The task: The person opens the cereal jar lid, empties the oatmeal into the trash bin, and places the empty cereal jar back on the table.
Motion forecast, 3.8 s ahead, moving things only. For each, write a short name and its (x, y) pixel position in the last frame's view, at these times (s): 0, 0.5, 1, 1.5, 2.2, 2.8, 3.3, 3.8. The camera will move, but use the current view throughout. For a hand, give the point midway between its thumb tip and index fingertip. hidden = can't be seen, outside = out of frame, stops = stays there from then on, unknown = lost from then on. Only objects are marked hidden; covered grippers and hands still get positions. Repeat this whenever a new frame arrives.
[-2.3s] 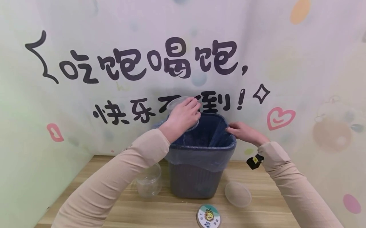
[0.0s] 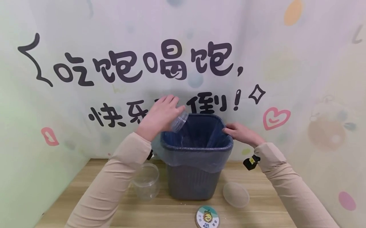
clear plastic cereal jar: (174, 118) (168, 118) (158, 126) (145, 139) (154, 174) (170, 200) (172, 207) (171, 207)
left hand: (178, 117) (172, 119) (160, 127) (144, 139) (153, 173) (168, 199) (169, 205) (169, 205)

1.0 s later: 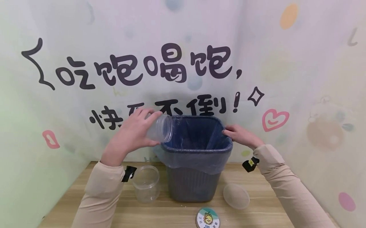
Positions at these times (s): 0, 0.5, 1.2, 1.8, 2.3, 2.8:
clear plastic cereal jar: (158, 128) (145, 141) (155, 176) (170, 202) (172, 209) (171, 209)
left hand: (160, 129) (145, 141) (154, 174) (169, 201) (169, 207) (169, 206)

